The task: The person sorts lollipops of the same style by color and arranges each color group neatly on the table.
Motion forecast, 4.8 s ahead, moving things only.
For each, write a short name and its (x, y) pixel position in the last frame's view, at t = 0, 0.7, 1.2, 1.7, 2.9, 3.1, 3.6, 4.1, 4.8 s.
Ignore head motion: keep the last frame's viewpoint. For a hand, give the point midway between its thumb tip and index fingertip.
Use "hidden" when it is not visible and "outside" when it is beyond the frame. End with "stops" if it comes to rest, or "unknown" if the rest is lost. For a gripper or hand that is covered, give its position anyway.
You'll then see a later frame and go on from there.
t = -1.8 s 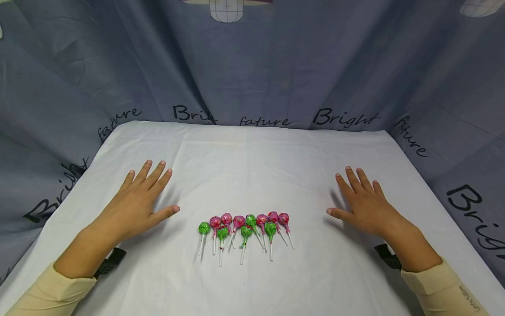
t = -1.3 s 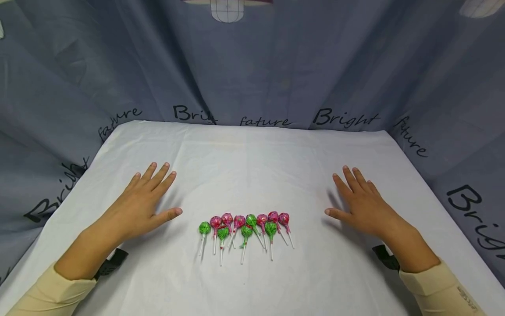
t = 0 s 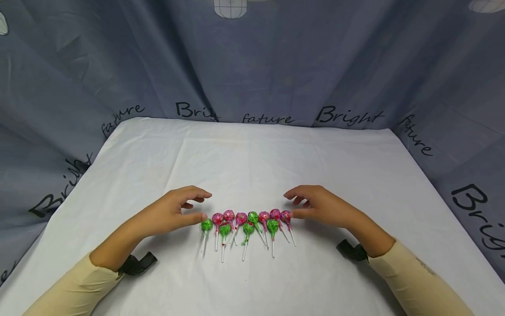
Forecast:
green lollipop: (207, 226) (207, 226) (208, 225) (206, 222) (222, 143) (224, 139) stops
left hand: (215, 207) (217, 217) (216, 223) (214, 223) (229, 144) (232, 138) (234, 133) (232, 136) (231, 137)
right hand: (294, 207) (290, 218) stops

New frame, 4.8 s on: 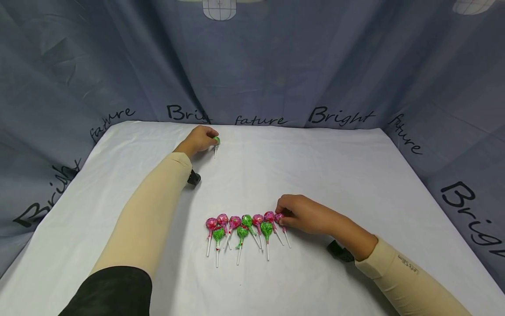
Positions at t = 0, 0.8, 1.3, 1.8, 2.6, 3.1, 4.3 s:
pink lollipop: (279, 218) (279, 218) (279, 218) (279, 218) (279, 218) (277, 203) (243, 147)
left hand: (224, 139) (216, 140) (215, 158) (219, 201) (219, 226) stops
right hand: (284, 222) (285, 221) (285, 221) (285, 221) (284, 221) (283, 204) (248, 146)

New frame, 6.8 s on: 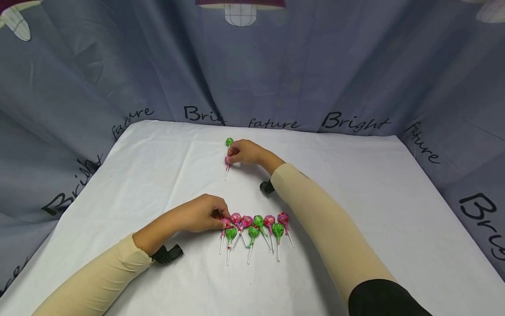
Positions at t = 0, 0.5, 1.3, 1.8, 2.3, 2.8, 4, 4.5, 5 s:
pink lollipop: (226, 223) (226, 223) (226, 223) (226, 224) (226, 223) (225, 181) (241, 162) stops
left hand: (232, 225) (232, 225) (232, 226) (232, 226) (232, 224) (233, 180) (248, 160) (248, 159) (249, 173)
right hand: (235, 160) (241, 156) (279, 195) (288, 219) stops

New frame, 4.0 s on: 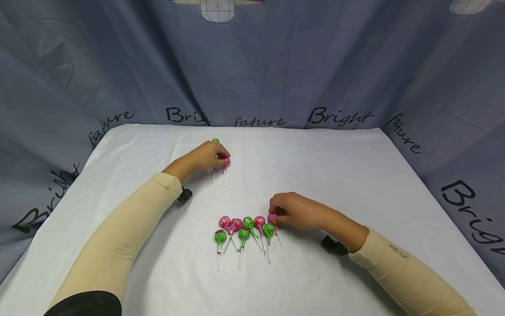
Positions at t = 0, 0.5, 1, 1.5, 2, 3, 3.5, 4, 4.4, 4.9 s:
pink lollipop: (272, 219) (272, 219) (272, 219) (272, 219) (271, 218) (250, 169) (238, 160) stops
left hand: (234, 161) (234, 159) (235, 175) (228, 218) (226, 238) stops
right hand: (278, 221) (278, 221) (278, 221) (278, 220) (278, 220) (256, 170) (244, 159) (241, 160) (241, 160) (250, 163)

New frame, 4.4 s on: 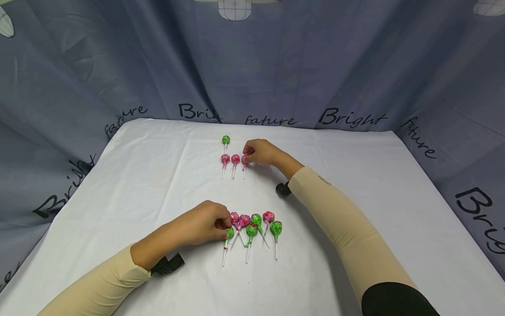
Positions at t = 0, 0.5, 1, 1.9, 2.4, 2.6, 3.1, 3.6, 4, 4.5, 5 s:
green lollipop: (230, 233) (230, 234) (229, 233) (228, 232) (224, 193) (226, 166) (233, 136) (235, 135) (237, 138) stops
left hand: (234, 235) (234, 235) (234, 235) (231, 233) (227, 194) (229, 168) (239, 135) (242, 135) (243, 138) (244, 140) (244, 136)
right hand: (251, 158) (260, 161) (278, 199) (286, 232) stops

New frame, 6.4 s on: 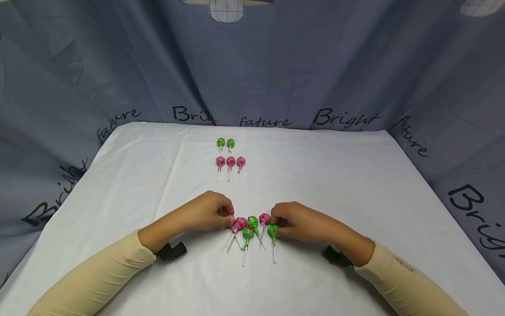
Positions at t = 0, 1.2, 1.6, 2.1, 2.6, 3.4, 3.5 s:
green lollipop: (272, 231) (271, 195) (257, 169) (249, 149) (239, 140) (240, 144) (241, 144)
right hand: (282, 233) (279, 197) (265, 169) (255, 149) (246, 139) stops

